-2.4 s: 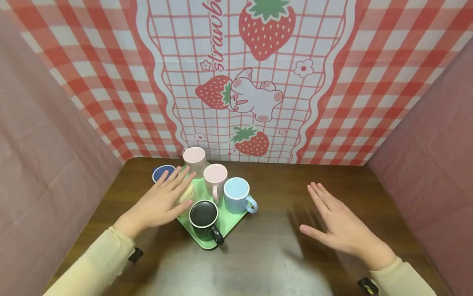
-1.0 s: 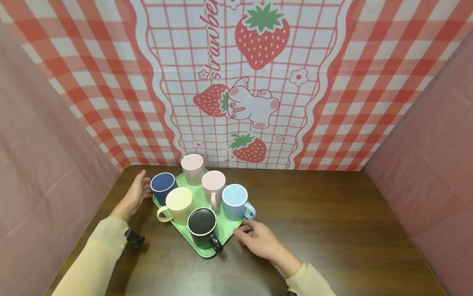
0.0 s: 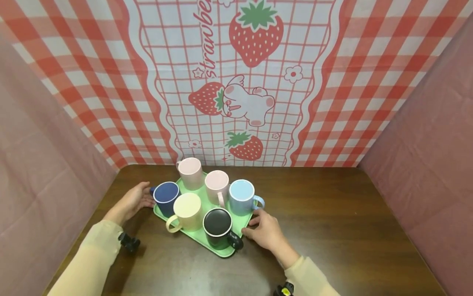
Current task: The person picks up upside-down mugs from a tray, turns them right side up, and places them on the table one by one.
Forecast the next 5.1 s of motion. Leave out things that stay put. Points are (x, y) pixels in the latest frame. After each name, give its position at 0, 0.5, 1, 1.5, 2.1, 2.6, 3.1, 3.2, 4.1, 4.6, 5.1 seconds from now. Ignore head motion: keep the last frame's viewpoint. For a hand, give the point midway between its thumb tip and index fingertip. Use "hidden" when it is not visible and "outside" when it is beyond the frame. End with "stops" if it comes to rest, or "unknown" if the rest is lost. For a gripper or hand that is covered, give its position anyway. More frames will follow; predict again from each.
green plastic tray: (208, 215) (222, 215) (237, 217) (246, 218) stops
light blue mug: (242, 197) (258, 192) (270, 190) (278, 191) stops
pink mug: (191, 173) (198, 181) (207, 187) (214, 188) stops
left hand: (160, 188) (180, 207) (196, 214) (203, 216) (204, 215) (205, 216) (205, 217) (205, 217) (205, 216) (207, 213) (207, 210)
right hand: (252, 221) (271, 216) (284, 212) (294, 212) (295, 215) (296, 216) (296, 213) (296, 213) (305, 189) (301, 191) (301, 192)

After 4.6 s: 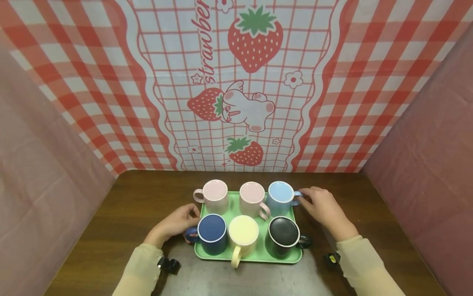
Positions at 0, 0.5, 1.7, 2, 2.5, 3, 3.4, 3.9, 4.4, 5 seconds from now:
light blue mug: (281, 197) (281, 197) (286, 179) (285, 176) (279, 175) (277, 174) (278, 174) (277, 174) (271, 170) (222, 157)
left hand: (206, 219) (207, 216) (206, 206) (215, 194) (256, 191) (275, 194) (279, 195) (281, 198) (270, 193) (223, 179)
right hand: (302, 197) (302, 198) (306, 183) (294, 188) (281, 197) (277, 198) (277, 200) (277, 201) (271, 197) (281, 221)

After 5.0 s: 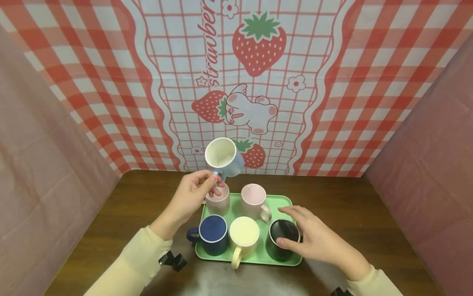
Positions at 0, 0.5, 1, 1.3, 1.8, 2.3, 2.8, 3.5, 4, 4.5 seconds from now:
light blue mug: (225, 158) (188, 159) (176, 169) (176, 173) (176, 174) (171, 174) (163, 177) stops
left hand: (225, 180) (190, 174) (178, 181) (178, 182) (178, 183) (173, 183) (165, 186) (164, 187) (164, 187) (156, 182)
right hand: (281, 223) (283, 232) stops

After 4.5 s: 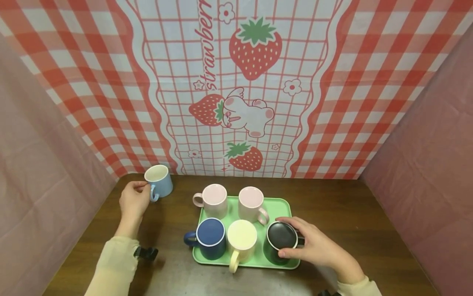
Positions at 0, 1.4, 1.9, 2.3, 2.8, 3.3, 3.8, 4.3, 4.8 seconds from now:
left hand: (153, 185) (203, 192) (205, 193) (206, 193) (205, 193) (206, 193) (204, 191) (200, 185) (198, 180)

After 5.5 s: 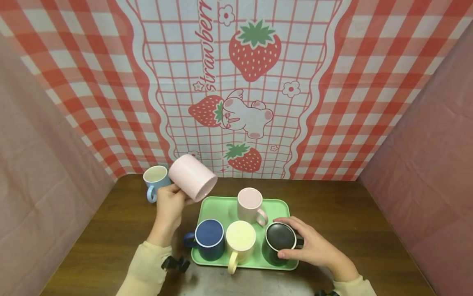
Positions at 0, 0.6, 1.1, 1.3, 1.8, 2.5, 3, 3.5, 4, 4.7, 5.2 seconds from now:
pink mug: (193, 178) (192, 169) (200, 168) (205, 170) (206, 173) (202, 176) (210, 177) (213, 177) (214, 177) (225, 173) (250, 169)
left hand: (197, 185) (203, 189) (209, 192) (213, 194) (219, 197) (223, 199) (226, 200) stops

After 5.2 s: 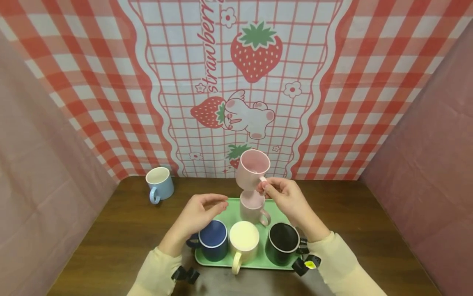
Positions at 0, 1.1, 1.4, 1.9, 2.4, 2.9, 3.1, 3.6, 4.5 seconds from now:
pink mug: (253, 169) (316, 171) (328, 175) (333, 181) stops
left hand: (231, 202) (224, 230) stops
right hand: (264, 185) (322, 182) (333, 186) (339, 189) (340, 193) (340, 194) (339, 193) (342, 193) (313, 227)

